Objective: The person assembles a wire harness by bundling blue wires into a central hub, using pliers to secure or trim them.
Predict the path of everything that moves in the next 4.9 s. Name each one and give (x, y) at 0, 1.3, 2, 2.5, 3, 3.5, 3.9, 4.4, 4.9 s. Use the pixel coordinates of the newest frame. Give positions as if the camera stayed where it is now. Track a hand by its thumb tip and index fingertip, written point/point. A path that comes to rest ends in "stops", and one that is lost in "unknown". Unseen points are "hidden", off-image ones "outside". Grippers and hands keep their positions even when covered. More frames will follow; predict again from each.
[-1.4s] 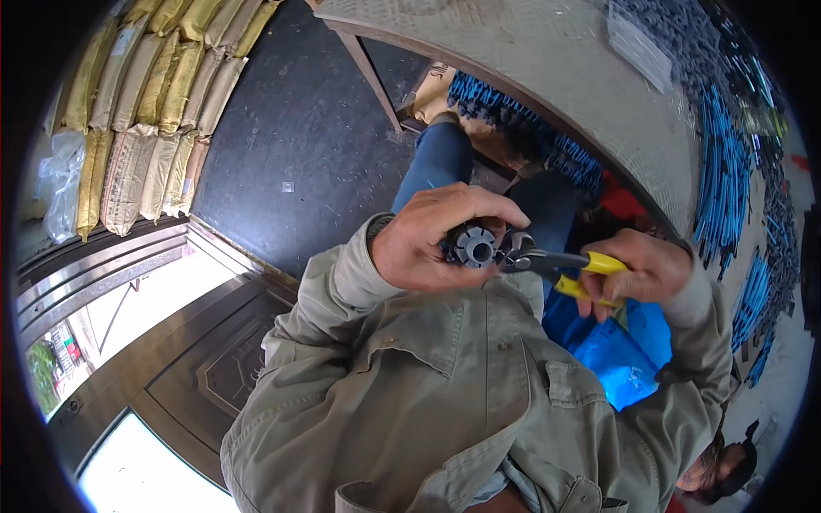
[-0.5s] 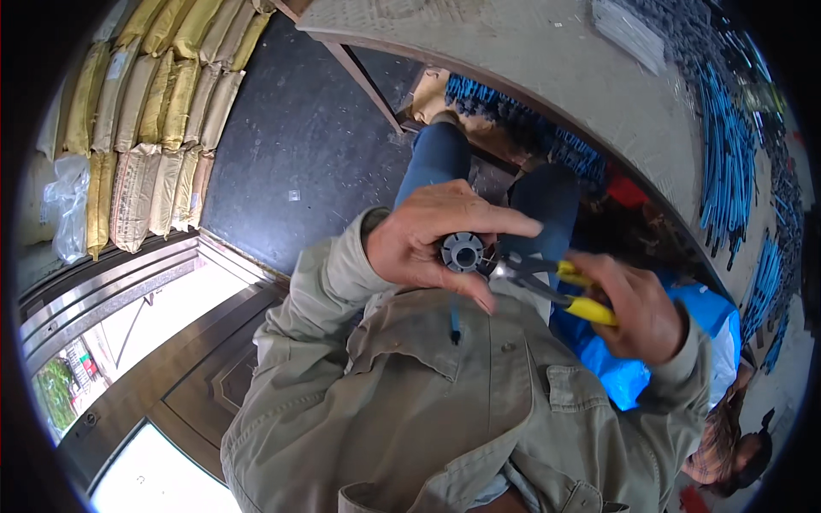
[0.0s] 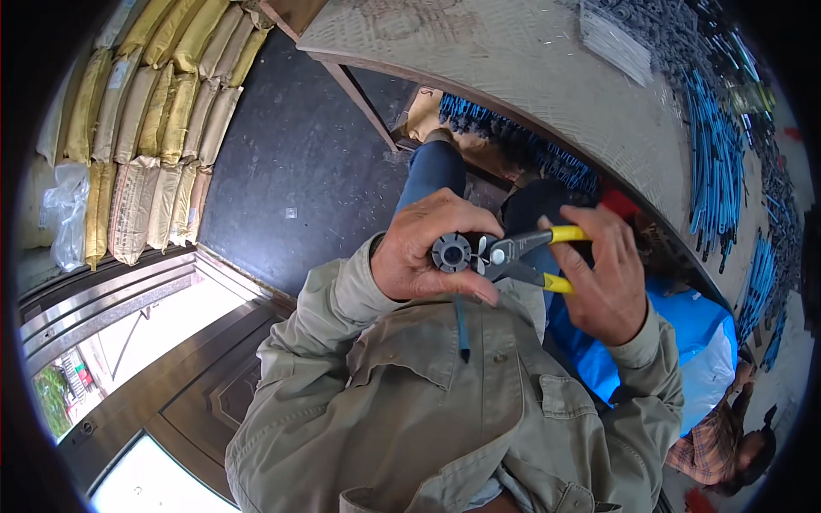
yellow-handled pliers: (526, 258) (505, 183) (562, 178) (537, 215) (515, 183) (537, 225) (539, 226) (526, 218) (516, 280)
bundle of blue ribs on a gray hub: (452, 254) (434, 237) (419, 259) (431, 248) (427, 239) (418, 234) (418, 226) (415, 227) (424, 255)
left hand: (486, 312)/(500, 235) (434, 318)/(474, 159) (461, 258)/(460, 237) (466, 253)/(459, 235) (461, 245)/(450, 230) (455, 244)/(445, 224) (454, 236)/(443, 221) (455, 240)/(443, 221) (458, 291)/(455, 235)
right hand: (569, 260)/(555, 228) (466, 225)/(465, 215) (504, 229)/(504, 203) (467, 261)/(478, 246) (487, 238)/(490, 217) (538, 195)/(539, 199) (541, 190)/(555, 212) (533, 203)/(523, 180) (549, 316)/(549, 303)

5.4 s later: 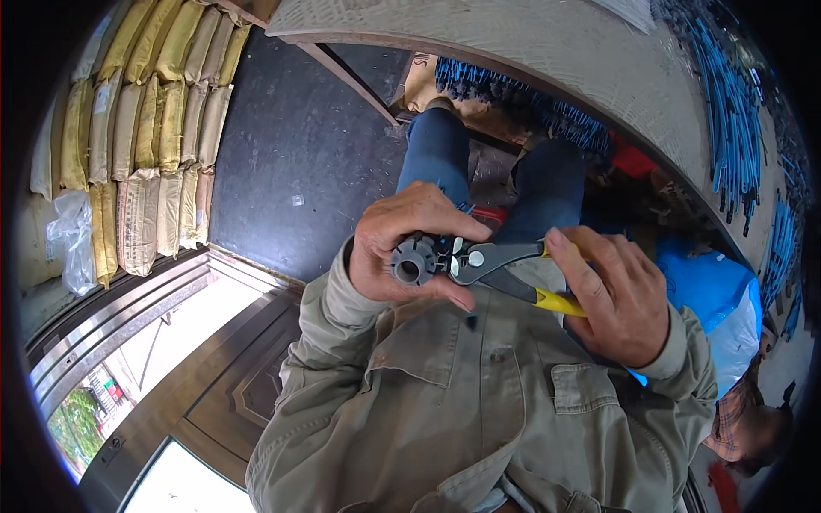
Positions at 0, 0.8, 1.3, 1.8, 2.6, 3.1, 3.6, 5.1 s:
yellow-handled pliers: (520, 273) (530, 271) (529, 212) (512, 201) (483, 223) (570, 216) (559, 184) (630, 66)
bundle of blue ribs on a gray hub: (421, 258) (419, 249) (417, 225) (408, 198) (394, 208) (445, 216) (432, 191) (443, 224)
left hand: (469, 316)/(481, 231) (454, 308)/(474, 235) (480, 265)/(467, 191) (469, 258)/(453, 169) (435, 270)/(431, 180) (467, 281)/(484, 182) (469, 250)/(470, 157) (421, 226)/(429, 182)
right hand: (561, 304)/(563, 237) (586, 330)/(556, 267) (592, 234)/(587, 194) (542, 219)/(564, 207) (493, 233)/(500, 212) (609, 236)/(600, 211) (602, 195)/(594, 161) (455, 232)/(452, 220)

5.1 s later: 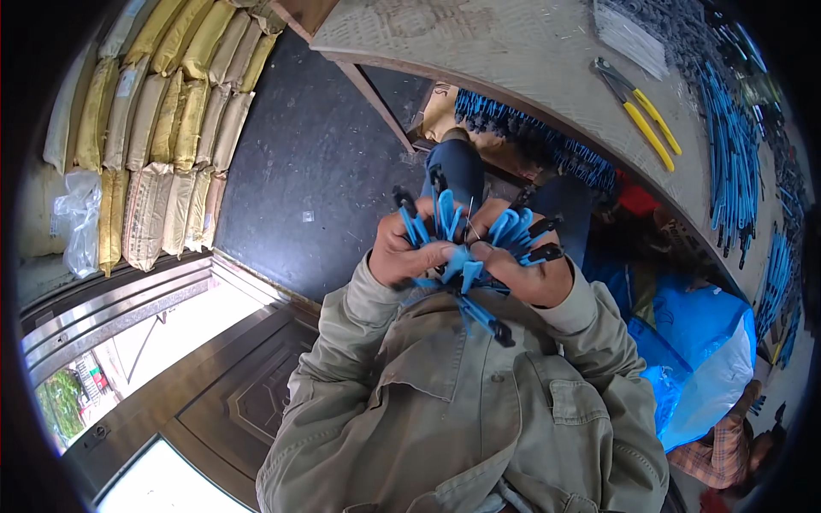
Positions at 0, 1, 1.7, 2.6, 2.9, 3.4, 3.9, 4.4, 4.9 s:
bundle of blue ribs on a gray hub: (464, 250) (470, 300) (474, 261) (487, 230) (481, 237) (496, 284) (506, 294) (513, 294) (501, 296)
gray plastic tube with slotted hub: hidden hidden hidden hidden outside (526, 208) (513, 283) (517, 283) (504, 286)
left hand: (443, 250)/(450, 211) (460, 279)/(455, 287) (463, 278)/(454, 274) (465, 244)/(479, 220) (467, 249)/(479, 223) (478, 294)/(488, 268) (501, 303)/(512, 267) (511, 296)/(496, 265) (490, 305)/(482, 277)
right hand: (477, 257)/(474, 246) (470, 322)/(482, 290) (484, 280)/(496, 247) outside outside (533, 212)/(524, 137) (533, 301)/(535, 231) (526, 287)/(514, 267) (518, 282)/(510, 274)

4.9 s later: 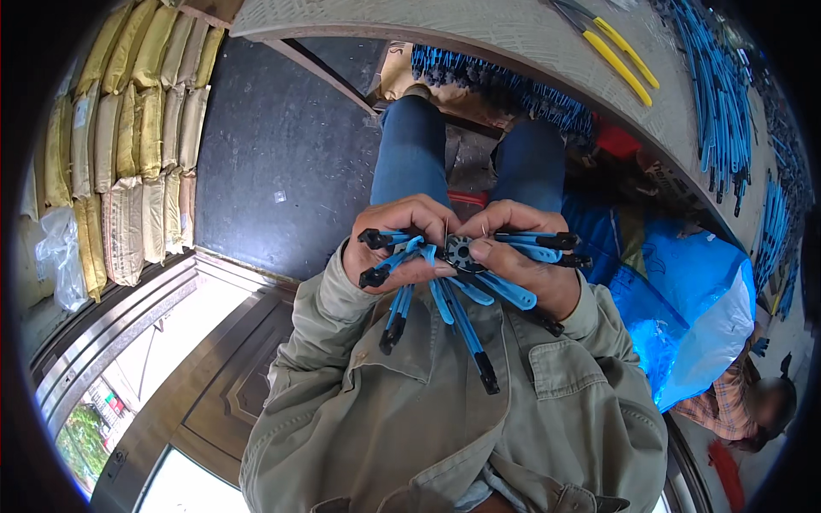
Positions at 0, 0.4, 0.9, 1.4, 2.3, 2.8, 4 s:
bundle of blue ribs on a gray hub: (459, 263) (458, 264) (446, 262) (455, 270) (438, 287) (436, 294) (456, 199)
gray plastic tube with slotted hub: (462, 251) (461, 250) (448, 248) (462, 255) (451, 276) (447, 287) (463, 197)
left hand: (448, 273)/(437, 242) (447, 268)/(436, 240) (437, 269)/(442, 230) (438, 268)/(438, 211) (425, 281)/(424, 268) (417, 285)/(423, 267) (441, 223)/(438, 174)
right hand: (476, 246)/(468, 237) (473, 256)/(465, 235) (456, 270)/(468, 211) (465, 281)/(468, 235) (461, 305)/(455, 259) (461, 308)/(448, 267) (449, 218)/(472, 182)

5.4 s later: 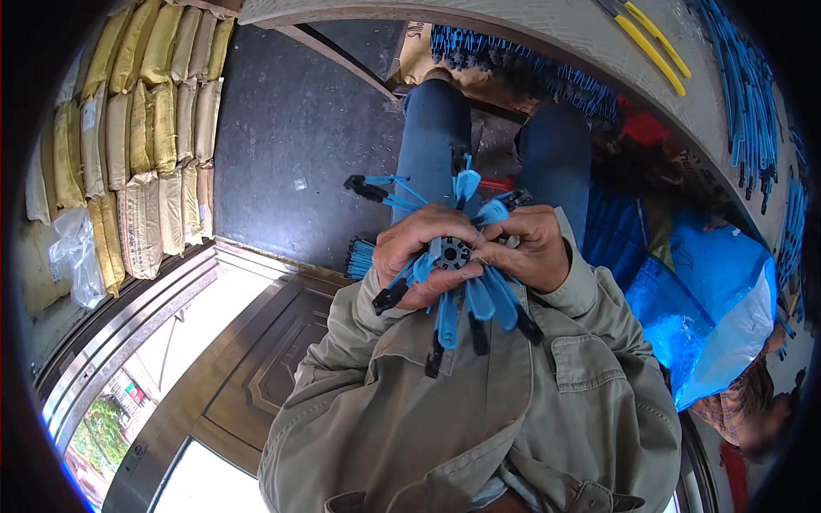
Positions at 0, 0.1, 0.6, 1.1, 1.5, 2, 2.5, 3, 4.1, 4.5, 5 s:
yellow-handled pliers: (639, 28) (639, 28) (639, 28) (656, 36) (588, 136) (537, 180) (527, 237) (529, 195) (524, 234) (529, 244) (513, 189)
bundle of blue ribs on a gray hub: (459, 256) (462, 256) (470, 203) (451, 167) (445, 180) (448, 191) (447, 213) (449, 206) (444, 206) (443, 210) (438, 200)
gray plastic tube with slotted hub: (450, 253) (456, 251) (455, 203) (435, 172) (432, 181) (432, 194) (430, 219) (434, 212) (430, 208) (432, 210) (423, 202)
left hand: (483, 273)/(474, 234) (490, 274)/(479, 235) (486, 213)/(476, 187) (470, 187)/(457, 153) (477, 207)/(472, 161) (475, 227)/(471, 159) (462, 275)/(474, 195) (481, 241)/(477, 167) (459, 275)/(480, 188) (459, 259)/(480, 198) (471, 239)/(457, 170)
right hand: (470, 263)/(478, 248) (474, 256)/(483, 245) (582, 110)/(579, 100) (640, 75)/(634, 66) (595, 104)/(588, 83) (553, 176)/(554, 149) (562, 259)/(551, 219) (564, 181)/(547, 151) (584, 288)/(540, 240) (569, 262)/(542, 210) (563, 195)/(530, 152)

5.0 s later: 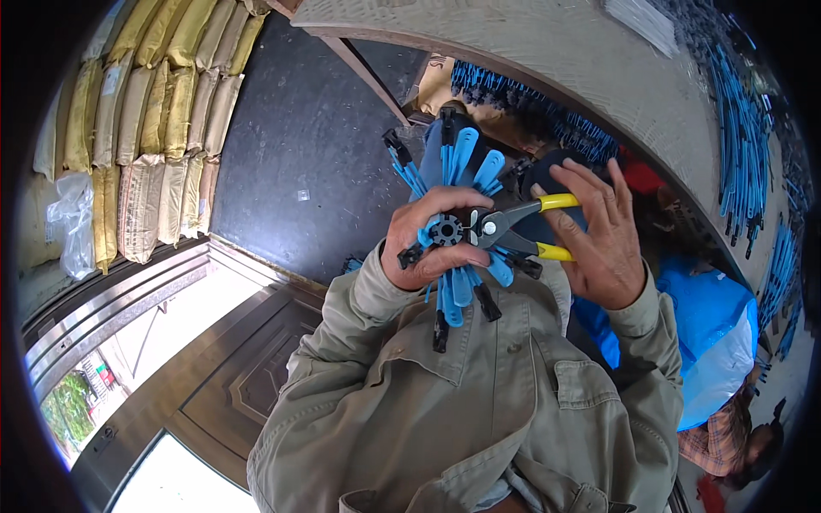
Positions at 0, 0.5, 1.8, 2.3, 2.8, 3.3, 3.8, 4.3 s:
yellow-handled pliers: (526, 227) (513, 223) (597, 133) (656, 86) (667, 99) stops
bundle of blue ribs on a gray hub: (452, 230) (456, 221) (403, 136) outside outside stops
gray plastic tube with slotted hub: (446, 230) (446, 222) (392, 127) hidden hidden hidden hidden hidden
hinged blue rib with black tips: hidden hidden hidden hidden (732, 121) (748, 118) (594, 127) (591, 114)
left hand: (486, 268)/(480, 204) (490, 250)/(471, 196) (407, 154)/(411, 106) outside outside (619, 125)/(620, 106) (586, 70)/(595, 73) (589, 64)/(590, 68)
right hand: (567, 236)/(545, 196) (516, 238)/(530, 220) (602, 169)/(629, 143) (695, 138)/(707, 132) (731, 119)/(737, 121) (773, 145)/(773, 152) (608, 151)/(609, 158) (625, 127)/(620, 124)

